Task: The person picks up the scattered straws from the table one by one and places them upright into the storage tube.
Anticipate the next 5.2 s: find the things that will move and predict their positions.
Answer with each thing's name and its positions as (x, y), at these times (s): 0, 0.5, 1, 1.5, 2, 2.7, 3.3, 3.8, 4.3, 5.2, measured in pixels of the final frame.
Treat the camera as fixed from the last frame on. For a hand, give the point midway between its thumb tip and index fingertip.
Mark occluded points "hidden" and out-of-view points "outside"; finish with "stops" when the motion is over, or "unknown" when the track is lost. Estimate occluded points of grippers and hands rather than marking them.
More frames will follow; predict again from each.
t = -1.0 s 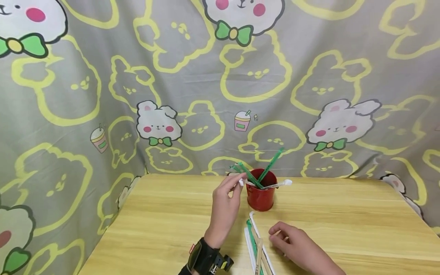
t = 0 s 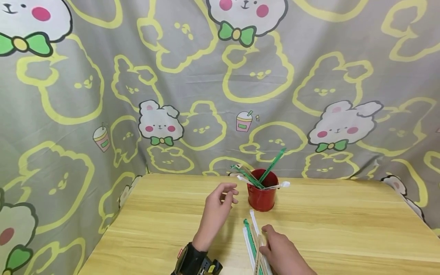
white wrapped straw: (260, 241) (261, 241) (268, 231) (283, 195) (301, 175) (281, 184) stops
brown paper-wrapped straw: (257, 259) (257, 259) (257, 259) (257, 259) (257, 259) (257, 259) (257, 258) (258, 246) (261, 246) (249, 211)
left hand: (239, 190) (243, 196) (243, 199) (244, 201) (248, 210) (258, 229) (268, 249) (264, 246) (266, 248) (252, 188)
right hand: (264, 242) (269, 247) (271, 230) (286, 193) (301, 175) (280, 185) (282, 199) (275, 203) (277, 204) (276, 210)

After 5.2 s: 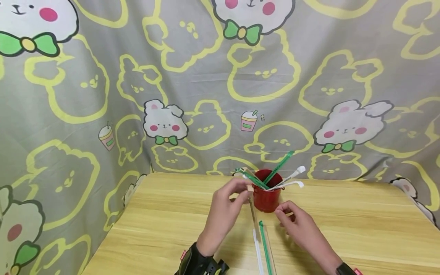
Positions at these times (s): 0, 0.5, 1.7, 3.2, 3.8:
brown paper-wrapped straw: (253, 212) (242, 182) (254, 186) hidden hidden
brown paper-wrapped straw: (270, 252) (270, 252) (270, 252) (274, 246) (276, 223)
left hand: (257, 189) (235, 175) (252, 180) (261, 219) (263, 232)
right hand: (281, 211) (280, 215) (269, 232) (274, 224) (286, 196)

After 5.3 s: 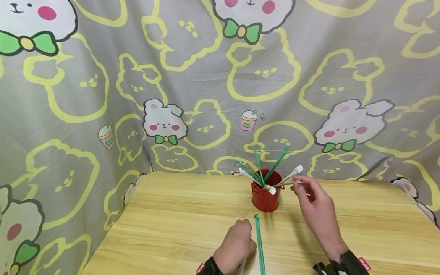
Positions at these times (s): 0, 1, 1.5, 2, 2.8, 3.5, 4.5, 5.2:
white wrapped straw: (243, 262) (253, 244) (246, 191) (248, 181) (257, 184) stops
green wrapped straw: (261, 246) (261, 246) (261, 246) (261, 246) (263, 245) (262, 246) (281, 204) (300, 180)
left hand: (254, 243) (258, 223) (240, 179) (240, 175) (260, 185) (256, 195) (250, 203) (250, 205)
right hand: (300, 180) (294, 190) (288, 203) (281, 209) (261, 231) (262, 234) (288, 187) (310, 176)

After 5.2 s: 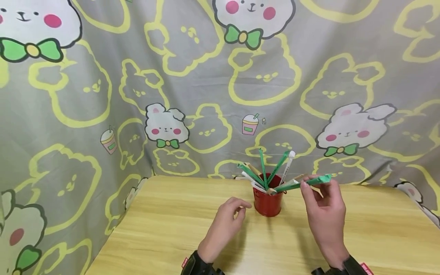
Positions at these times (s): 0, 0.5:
green wrapped straw: (302, 184) (293, 188)
right hand: (312, 180) (295, 187)

